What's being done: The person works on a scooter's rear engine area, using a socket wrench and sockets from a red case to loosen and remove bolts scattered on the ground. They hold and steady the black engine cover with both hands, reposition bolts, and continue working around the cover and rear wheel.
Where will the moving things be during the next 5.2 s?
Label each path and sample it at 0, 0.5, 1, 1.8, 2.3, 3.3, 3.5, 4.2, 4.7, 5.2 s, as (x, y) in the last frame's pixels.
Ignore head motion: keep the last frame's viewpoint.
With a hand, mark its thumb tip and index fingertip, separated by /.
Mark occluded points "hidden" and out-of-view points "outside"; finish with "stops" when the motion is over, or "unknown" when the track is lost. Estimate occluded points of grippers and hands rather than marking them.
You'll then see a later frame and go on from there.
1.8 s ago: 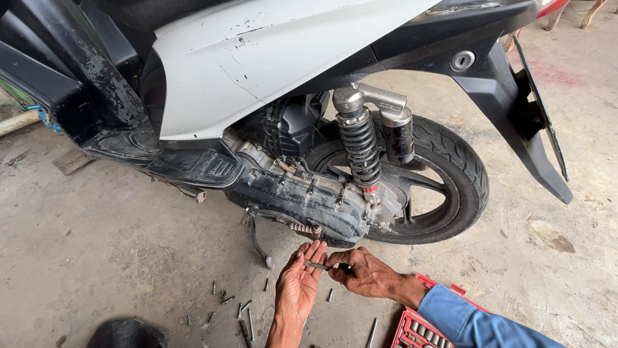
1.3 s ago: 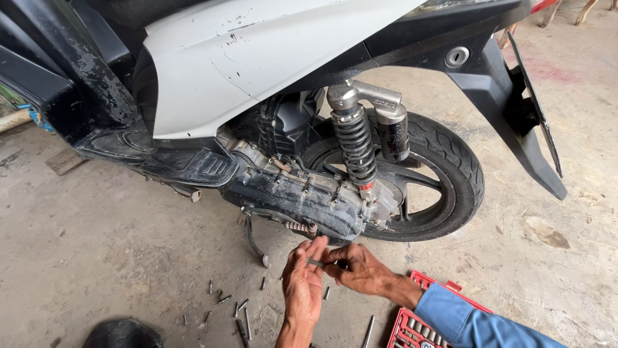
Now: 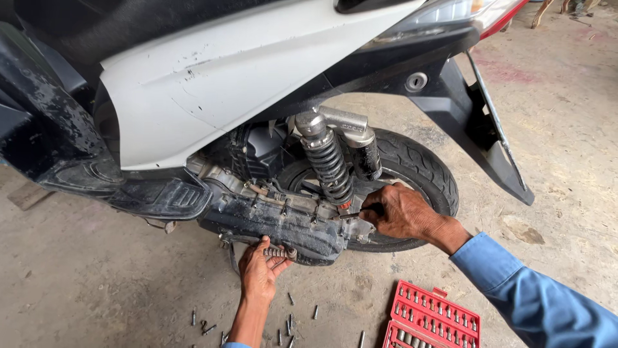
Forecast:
right hand: (366, 217)/(364, 214) (362, 212)/(359, 214) (361, 215)/(358, 214) (355, 213)/(355, 215) (350, 211)/(361, 215) (353, 210)/(347, 212) (353, 214)/(361, 218) (353, 217)/(367, 223) (358, 209)/(367, 215) (345, 210)/(377, 225)

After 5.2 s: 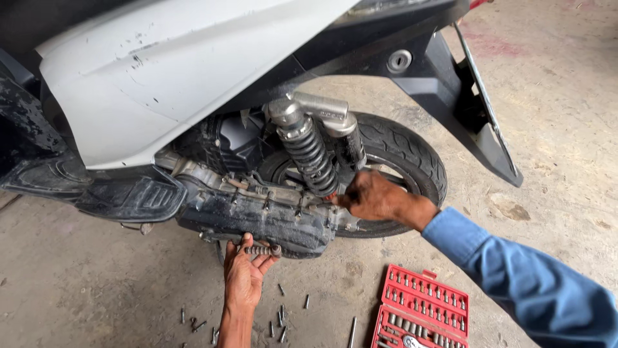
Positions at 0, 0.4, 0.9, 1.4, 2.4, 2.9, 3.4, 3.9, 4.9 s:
black-handled screwdriver: (342, 200) (339, 204) (337, 209) (338, 212) (339, 200) (344, 199) (346, 207) (345, 314) hidden
left hand: (249, 238)/(248, 237) (248, 235)/(250, 232) (197, 222)/(220, 227) (204, 229)/(214, 233) (263, 233)/(270, 233) (264, 233)/(272, 237) (262, 236)/(271, 236) (251, 231)/(262, 243) (217, 213)/(234, 214)
right hand: (330, 199)/(363, 213) (331, 210)/(346, 210) (332, 209)/(351, 214) (332, 216)/(348, 223) (335, 202)/(355, 208) (338, 204)/(348, 207) (338, 212)/(348, 212) (338, 320)/(356, 320) (233, 259)/(241, 265)

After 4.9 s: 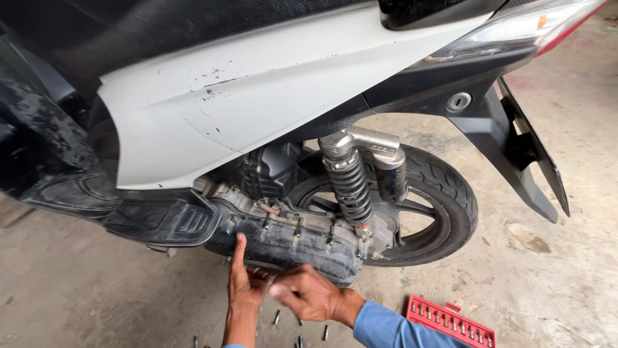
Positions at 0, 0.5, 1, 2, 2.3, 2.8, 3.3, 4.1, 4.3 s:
left hand: (240, 237)/(254, 237) (234, 237)/(255, 233) (234, 241)/(248, 236) (234, 238)/(260, 235) (228, 249)/(238, 268) (230, 281)/(263, 278) (252, 283)/(271, 282) (279, 276)/(256, 261) (281, 275)/(253, 262)
right hand: (266, 289)/(272, 295) (273, 305)/(286, 305) (268, 327)/(284, 320) (241, 311)/(250, 302) (334, 321)/(330, 306) (345, 279)/(336, 266) (322, 301)/(322, 273) (315, 300)/(318, 277) (315, 299)/(319, 273)

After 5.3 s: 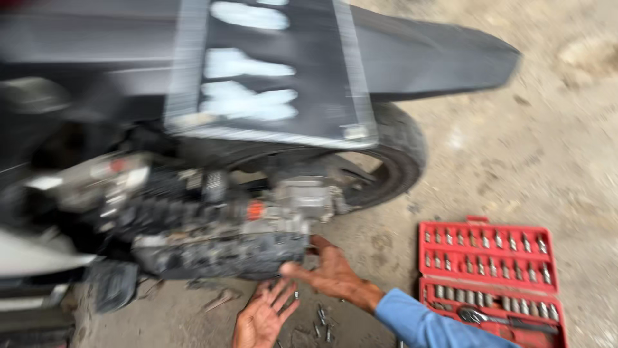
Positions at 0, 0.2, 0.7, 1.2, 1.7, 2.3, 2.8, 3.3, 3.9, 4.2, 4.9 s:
T-handle socket wrench: hidden hidden hidden hidden hidden hidden outside outside outside outside (359, 345)
left hand: (254, 285)/(271, 272) (201, 285)/(226, 282) (219, 246)/(240, 241) (223, 251)/(229, 251) (222, 253)/(223, 258) (230, 257)/(232, 260) (221, 256)/(225, 256) (217, 257)/(231, 250) (226, 254)/(231, 251) stops
right hand: (286, 268)/(301, 240) (294, 234)/(310, 228) (301, 206)/(311, 204) (297, 212)/(306, 210) (304, 213)/(316, 207) (306, 215)/(319, 210) (302, 216)/(315, 207) outside/(360, 330) outside outside outside

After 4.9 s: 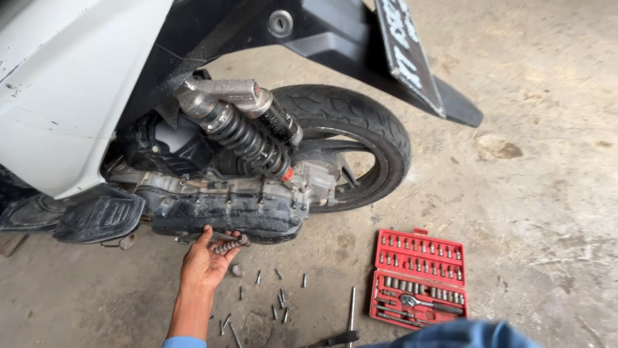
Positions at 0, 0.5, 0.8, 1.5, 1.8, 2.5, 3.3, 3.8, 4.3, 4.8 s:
T-handle socket wrench: (322, 318) (367, 288) (354, 270) (336, 272) (339, 272) (336, 272) (343, 269) stops
ribbed kick-start pedal: (230, 245) (228, 246) (224, 249) (211, 256) (209, 257) (211, 256) (211, 256) (211, 257) (212, 256) (207, 258)
left hand: (207, 224)/(215, 226) (207, 225)/(210, 228) (194, 230)/(197, 234) (174, 236)/(181, 242) (173, 238)/(179, 244) (175, 236)/(182, 243) (175, 237)/(182, 243) (175, 238)/(182, 244) (176, 238)/(183, 244) (171, 241)/(178, 248)
right hand: outside (370, 288)/(368, 282) (353, 267)/(347, 259) (330, 252)/(320, 248) (332, 253)/(323, 247) (333, 251)/(324, 249) (335, 248)/(324, 245) (337, 246)/(327, 241) (333, 248)/(323, 244) (333, 249)/(324, 245)

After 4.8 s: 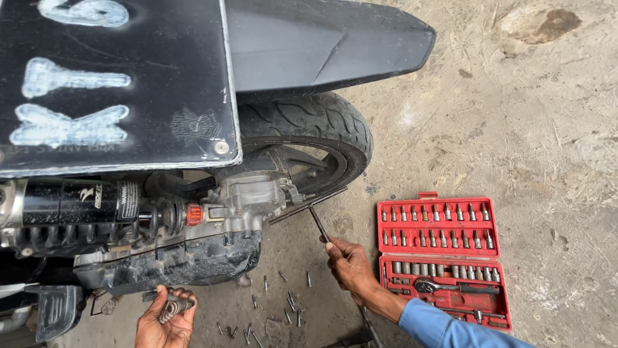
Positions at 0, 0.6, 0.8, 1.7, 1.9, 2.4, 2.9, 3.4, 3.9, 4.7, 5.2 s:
T-handle socket wrench: (340, 264) (340, 264) (331, 271) (343, 261) (340, 265) (334, 269) (336, 266) (331, 267) (343, 284) (319, 276) hidden
ribbed kick-start pedal: (175, 308) (176, 308) (175, 308) (172, 311) (172, 310) (168, 313) (167, 313) (169, 313) (173, 309) (209, 273) (239, 246)
left hand: (158, 282)/(168, 285) (159, 282)/(169, 285) (159, 280)/(170, 283) (157, 284)/(166, 286) (157, 285)/(166, 287) (154, 285)/(163, 286) (153, 286)/(162, 288) (154, 287)/(163, 289) (160, 284)/(169, 286) (181, 255)/(188, 255) (146, 263)/(197, 257)
right hand: (323, 242)/(316, 236) (322, 243)/(314, 238) (315, 244)/(311, 250) (327, 242)/(318, 237) (324, 244)/(316, 241) (322, 246)/(316, 240) (323, 244)/(315, 244) (319, 248)/(311, 248) (327, 263)/(321, 265) (286, 265)/(305, 249) (246, 190)/(269, 190)

